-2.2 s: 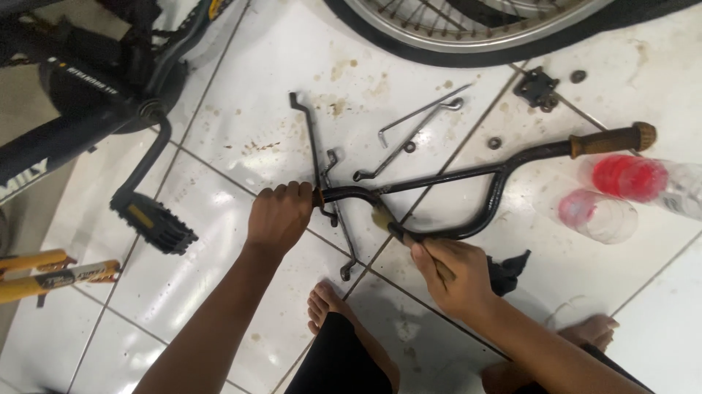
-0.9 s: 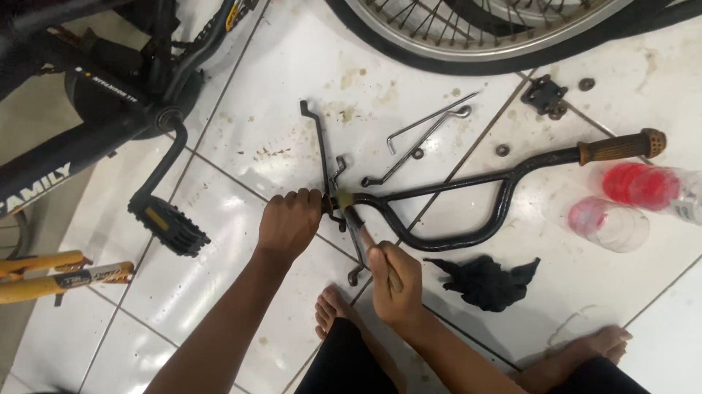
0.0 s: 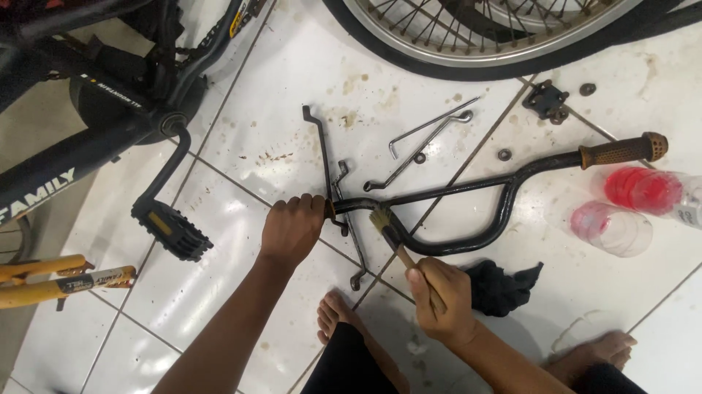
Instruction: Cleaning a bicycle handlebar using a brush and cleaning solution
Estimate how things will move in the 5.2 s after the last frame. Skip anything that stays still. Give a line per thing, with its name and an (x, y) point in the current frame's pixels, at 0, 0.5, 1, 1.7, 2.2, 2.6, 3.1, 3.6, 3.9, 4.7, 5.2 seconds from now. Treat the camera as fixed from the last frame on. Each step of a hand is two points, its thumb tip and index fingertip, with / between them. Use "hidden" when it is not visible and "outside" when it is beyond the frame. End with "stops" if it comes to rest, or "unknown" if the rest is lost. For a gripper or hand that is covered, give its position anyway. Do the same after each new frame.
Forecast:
black bicycle handlebar with brown grips: (450, 189) (450, 191) (452, 189) (455, 187) (441, 175) (441, 174) (443, 175) (441, 177) (441, 177) (436, 182) (432, 185)
wooden-handled paintbrush: (404, 255) (413, 258) (418, 246) (426, 247) (412, 245) (399, 238) (422, 243) (422, 244) (457, 255) (558, 204) (528, 229)
left hand: (300, 212)/(309, 218) (304, 211)/(311, 216) (297, 212)/(309, 221) (295, 203)/(309, 208) (299, 199)/(301, 208) (293, 199)/(301, 203) (294, 200)/(302, 207) (317, 207)/(307, 197) (318, 210)/(308, 202) (313, 206)/(307, 199) (307, 207)/(307, 201)
right hand: (415, 271)/(422, 293) (424, 272)/(443, 302) (426, 262)/(431, 286) (433, 268)/(439, 281) (419, 258)/(423, 279) (404, 254)/(411, 279) (432, 263)/(436, 279) (425, 252)/(428, 266) (454, 258)/(451, 271) (541, 233)/(542, 224) (523, 260)/(520, 250)

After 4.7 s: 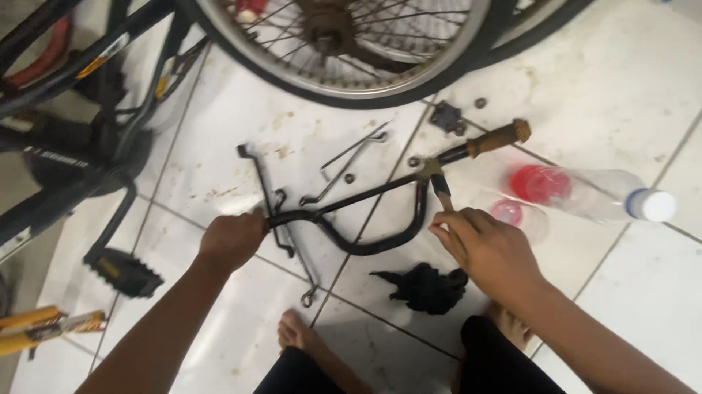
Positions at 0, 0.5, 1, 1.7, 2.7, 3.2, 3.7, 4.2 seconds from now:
wooden-handled paintbrush: (446, 202) (437, 227) (441, 246) (458, 241) (418, 260) (349, 246) (406, 244) (408, 258)
right hand: (436, 229)/(436, 221) (436, 255)/(434, 247) (440, 266)/(440, 261) (460, 256)/(460, 259) (424, 273)/(430, 282) (353, 248)/(349, 264) (420, 235)/(410, 260) (420, 259)/(415, 274)

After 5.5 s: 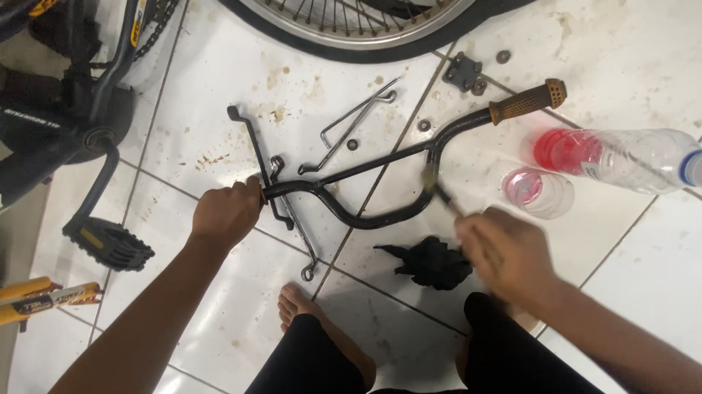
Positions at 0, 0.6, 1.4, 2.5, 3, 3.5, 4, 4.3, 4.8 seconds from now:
wooden-handled paintbrush: (455, 211) (449, 224) (459, 209) (401, 237) (409, 241) (433, 239) (453, 225) (460, 215) (457, 211)
left hand: (249, 198)/(245, 198) (248, 199)/(245, 199) (249, 198)/(246, 194) (239, 188)/(248, 188) (253, 195)/(249, 178) (251, 193)/(249, 176) (251, 195)/(248, 186) (252, 196)/(247, 193) (251, 196)/(246, 195)
right hand: (459, 233)/(458, 230) (449, 246)/(456, 249) (458, 231)/(461, 228) (408, 248)/(406, 253) (406, 256)/(412, 261) (434, 256)/(438, 259) (456, 244)/(459, 249) (460, 239)/(461, 242) (454, 242)/(456, 237)

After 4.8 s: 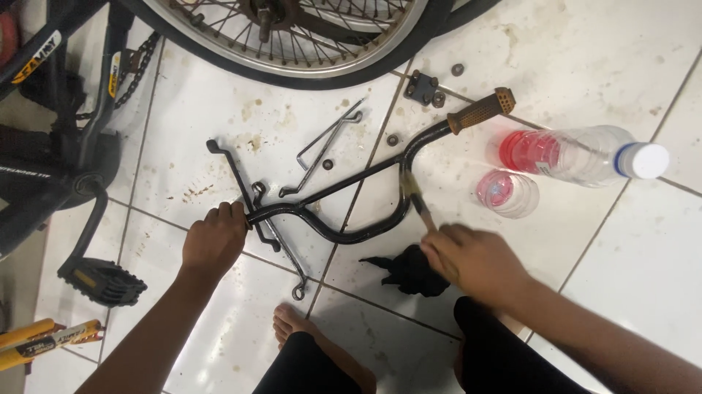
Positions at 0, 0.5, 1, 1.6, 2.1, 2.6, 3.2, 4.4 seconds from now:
wooden-handled paintbrush: (427, 219) (428, 215) (426, 205) (415, 253) (336, 256) (329, 270) (351, 272) (437, 217)
right hand: (426, 249)/(429, 244) (425, 242)/(429, 240) (424, 235)/(427, 229) (413, 279)/(417, 277) (347, 294)/(346, 286) (328, 299)/(342, 289) (347, 296)/(368, 292) (443, 232)/(442, 237)

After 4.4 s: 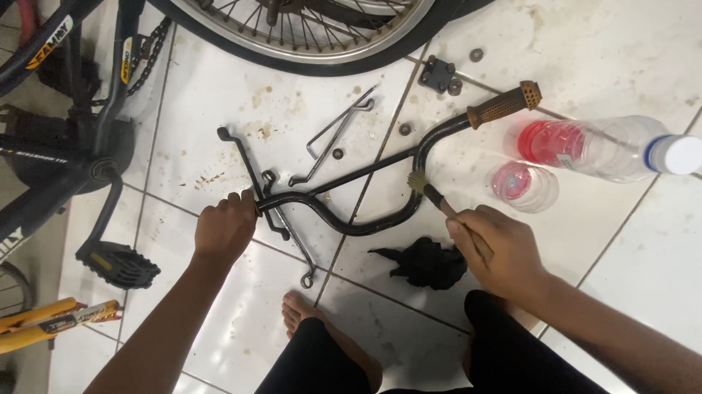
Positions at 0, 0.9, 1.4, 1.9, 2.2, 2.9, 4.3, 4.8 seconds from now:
wooden-handled paintbrush: (446, 208) (425, 249) (433, 237) (447, 224) (443, 238) (446, 211) (438, 232) (423, 236)
right hand: (453, 223)/(451, 228) (429, 273)/(429, 270) (445, 261)/(439, 255) (450, 237)/(449, 243) (451, 256)/(449, 256) (454, 228)/(457, 239) (445, 246)/(445, 258) (432, 247)/(434, 262)

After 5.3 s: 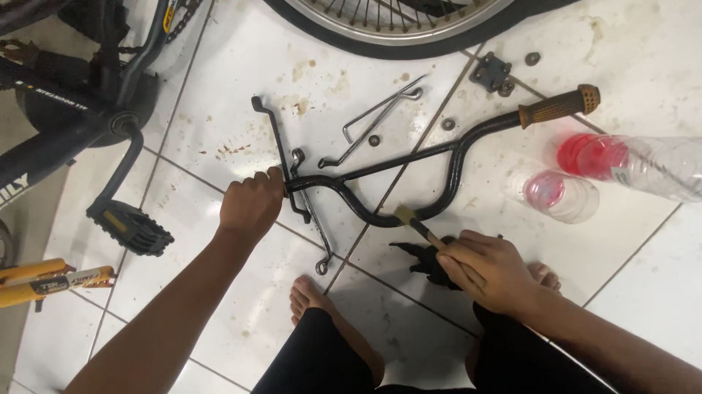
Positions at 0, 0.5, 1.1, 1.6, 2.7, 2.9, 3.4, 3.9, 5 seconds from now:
wooden-handled paintbrush: (434, 241) (406, 229) (305, 194) (325, 193) (307, 206) (342, 199) (307, 204) (293, 206) (305, 204)
left hand: (271, 187)/(266, 179) (265, 184)/(269, 183) (275, 205)/(266, 192) stops
right hand: (441, 254)/(440, 261) (416, 261)/(402, 241) (293, 195)/(311, 209) (343, 189)/(330, 215) (313, 213)/(307, 236) (351, 204)/(339, 226) (314, 212)/(307, 230) (296, 208)/(295, 234) (310, 208)/(305, 237)

